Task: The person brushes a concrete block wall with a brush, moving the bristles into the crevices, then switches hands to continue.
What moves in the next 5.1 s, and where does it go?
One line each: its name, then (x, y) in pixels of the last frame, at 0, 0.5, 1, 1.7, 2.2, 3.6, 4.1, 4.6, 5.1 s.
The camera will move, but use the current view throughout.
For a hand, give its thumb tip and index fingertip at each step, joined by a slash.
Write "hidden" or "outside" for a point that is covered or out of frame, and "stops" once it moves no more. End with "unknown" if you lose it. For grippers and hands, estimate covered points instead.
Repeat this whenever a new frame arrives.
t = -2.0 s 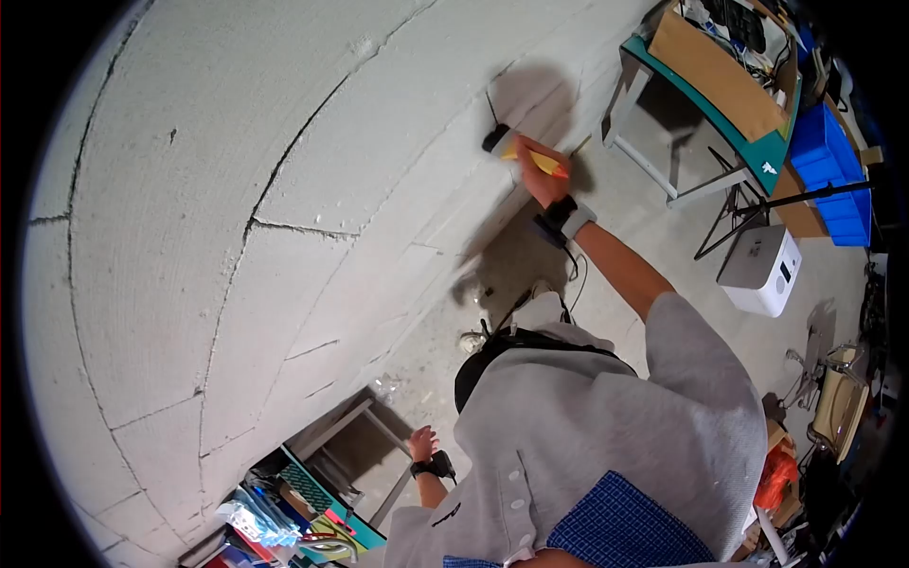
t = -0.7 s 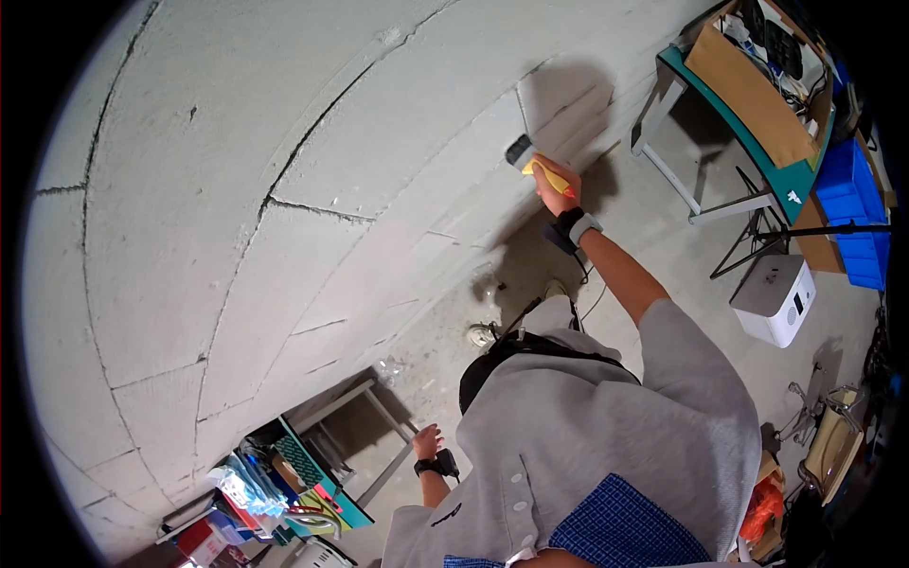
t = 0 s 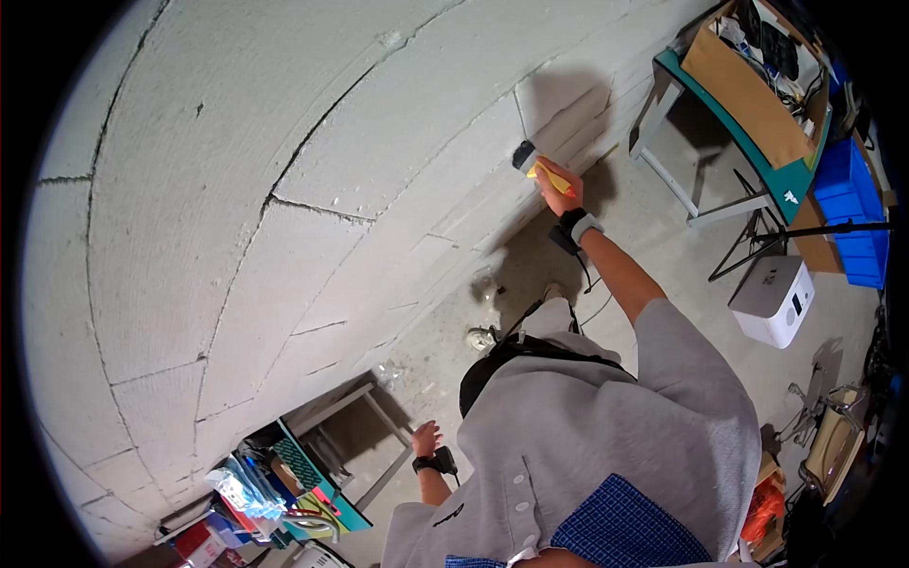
yellow-handled paintbrush: (541, 169) (516, 141) (510, 152) (516, 161) (521, 167) (530, 179) (536, 184) (515, 150) (509, 172)
right hand: (540, 166)/(539, 156) (516, 137)/(511, 127) (510, 151)/(506, 141) (514, 157)/(512, 146) (518, 158)/(515, 149) (527, 172)/(524, 168) (532, 177)/(531, 170) (519, 150)/(515, 135) (511, 166)/(507, 153)

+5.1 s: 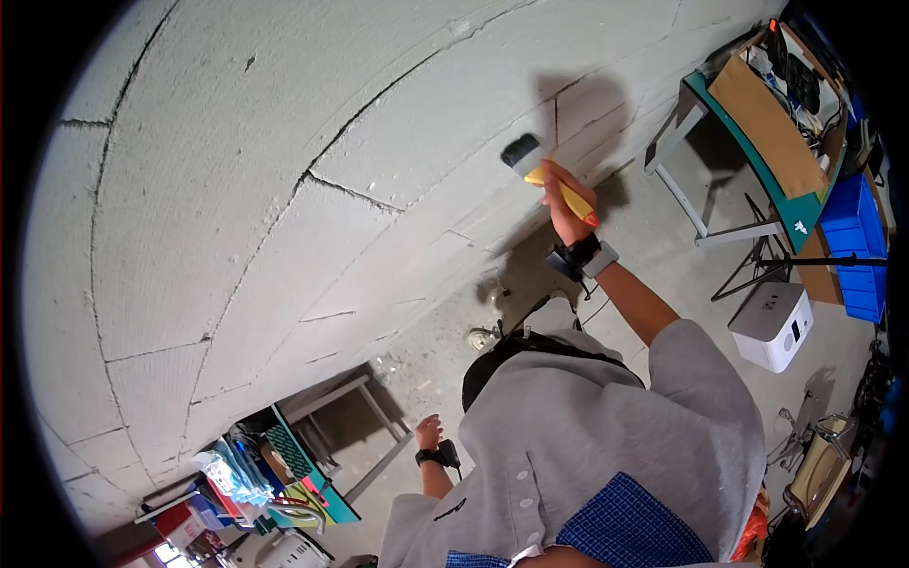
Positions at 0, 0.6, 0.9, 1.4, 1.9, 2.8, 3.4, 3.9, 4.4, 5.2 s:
yellow-handled paintbrush: (545, 176) (538, 173) (536, 185) (542, 185) (545, 173) (535, 172) (545, 172) (543, 184) (544, 195) (547, 174)
right hand: (548, 171)/(544, 157) (539, 172)/(537, 159) (534, 179)/(531, 168) (542, 177)/(536, 171) (547, 167)/(543, 158) (536, 171)/(531, 157) (547, 167)/(544, 158) (542, 185)/(540, 174) (542, 189)/(543, 180) (542, 165)/(543, 158)

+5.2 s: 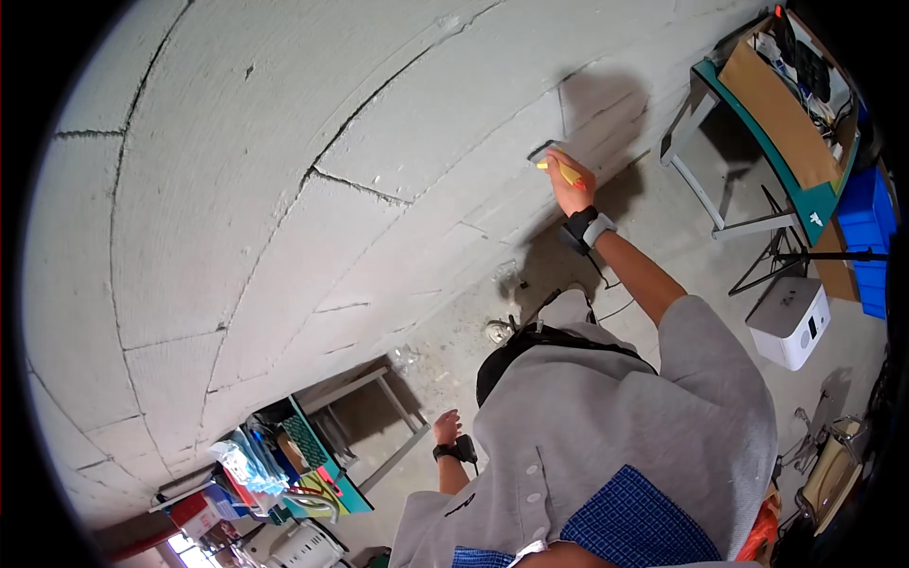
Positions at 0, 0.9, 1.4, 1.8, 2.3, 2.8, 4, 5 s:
yellow-handled paintbrush: (555, 163) (537, 181) (523, 185) (518, 172) (524, 175) (531, 177) (543, 186) (516, 183)
right hand: (550, 155)/(551, 148) (537, 178)/(532, 168) (521, 184)/(518, 175) (520, 173)/(516, 162) (524, 176)/(521, 164) (532, 174)/(529, 165) (540, 182)/(540, 172) (516, 184)/(510, 172)

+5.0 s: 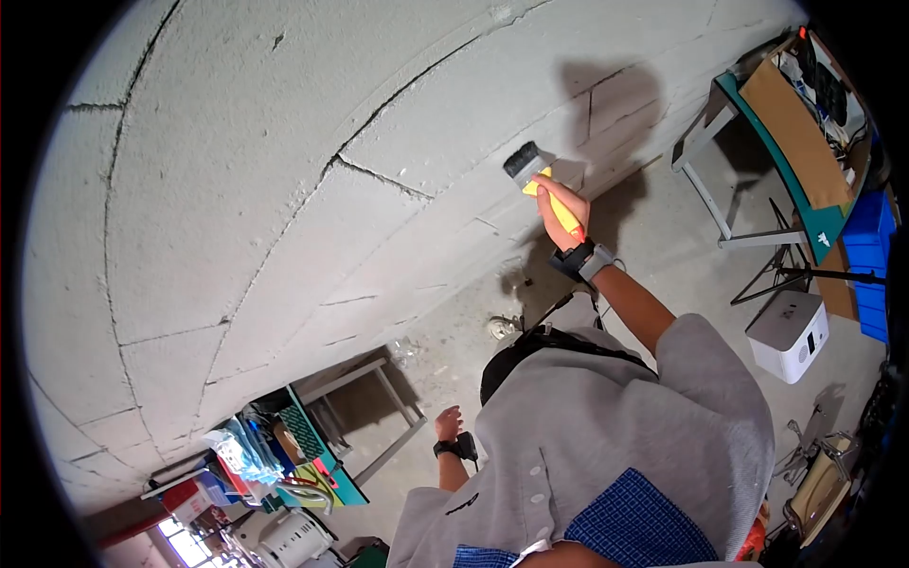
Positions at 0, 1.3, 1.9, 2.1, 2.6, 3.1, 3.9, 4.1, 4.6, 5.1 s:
yellow-handled paintbrush: (541, 185) (552, 188) (532, 183) (537, 188) (530, 190) (548, 192) (511, 213) (542, 221) (531, 200) (534, 201)
left hand: (455, 406)/(457, 401) (455, 407)/(457, 404) (471, 402)/(473, 398) (467, 408)/(470, 403) (457, 416)/(460, 412) (458, 420)/(460, 413) (450, 421)/(448, 411) (433, 404)/(434, 398) (425, 394)/(429, 390) (424, 409)/(428, 404)
right hand: (541, 185)/(536, 173) (548, 183)/(546, 175) (533, 185)/(527, 172) (535, 188)/(531, 181) (530, 194)/(525, 183) (549, 185)/(542, 178) (507, 201)/(508, 188) (533, 211)/(549, 188) (533, 202)/(531, 174) (537, 204)/(532, 186)

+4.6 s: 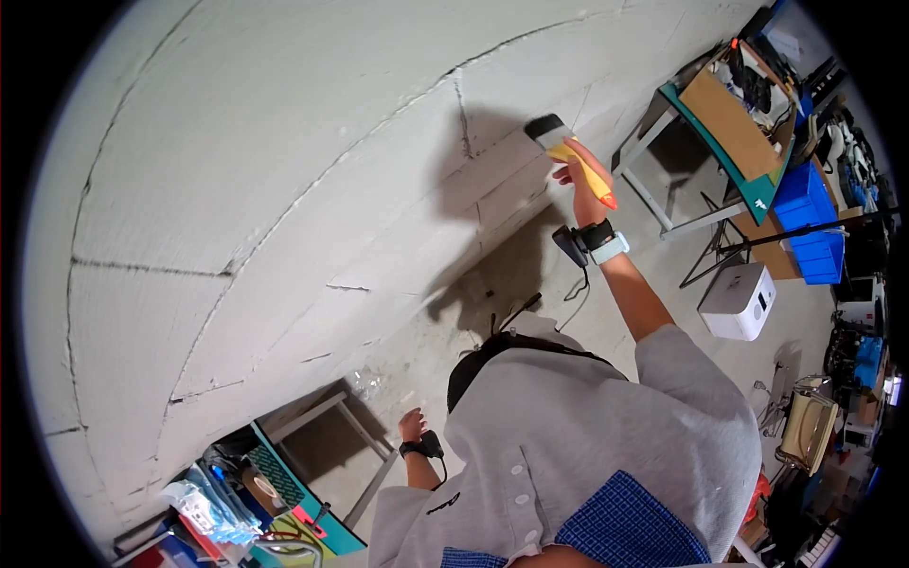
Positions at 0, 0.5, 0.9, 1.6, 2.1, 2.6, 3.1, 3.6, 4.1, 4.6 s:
yellow-handled paintbrush: (568, 155) (556, 166) (545, 183) (554, 171) (552, 177) (546, 174) (548, 181) (567, 151) (551, 172) (545, 179)
left hand: (415, 407)/(418, 403) (420, 421)/(421, 416) (411, 406)/(412, 402) (422, 417)/(423, 413) (427, 419)/(428, 414) stops
right hand: (573, 155)/(566, 136) (559, 168)/(553, 153) (545, 181)/(541, 169) (557, 171)/(552, 158) (552, 174)/(548, 164) (548, 173)/(543, 165) (548, 175)/(544, 169) (571, 148)/(560, 136) (555, 172)/(548, 159) (548, 179)/(543, 165)

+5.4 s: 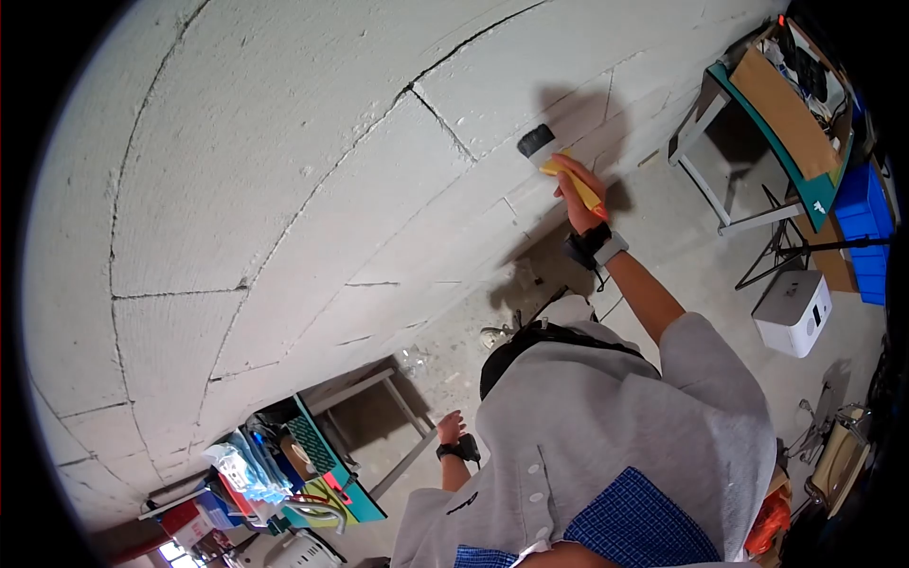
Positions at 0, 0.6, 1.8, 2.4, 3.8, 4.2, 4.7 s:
yellow-handled paintbrush: (558, 166) (560, 181) (549, 168) (543, 175) (548, 188) (558, 195) (532, 174)
right hand: (561, 169)/(556, 152) (561, 181)/(557, 169) (553, 171)/(545, 154) (547, 179)/(540, 164) (549, 190)/(544, 178) (558, 193)/(555, 185) (536, 179)/(528, 167)

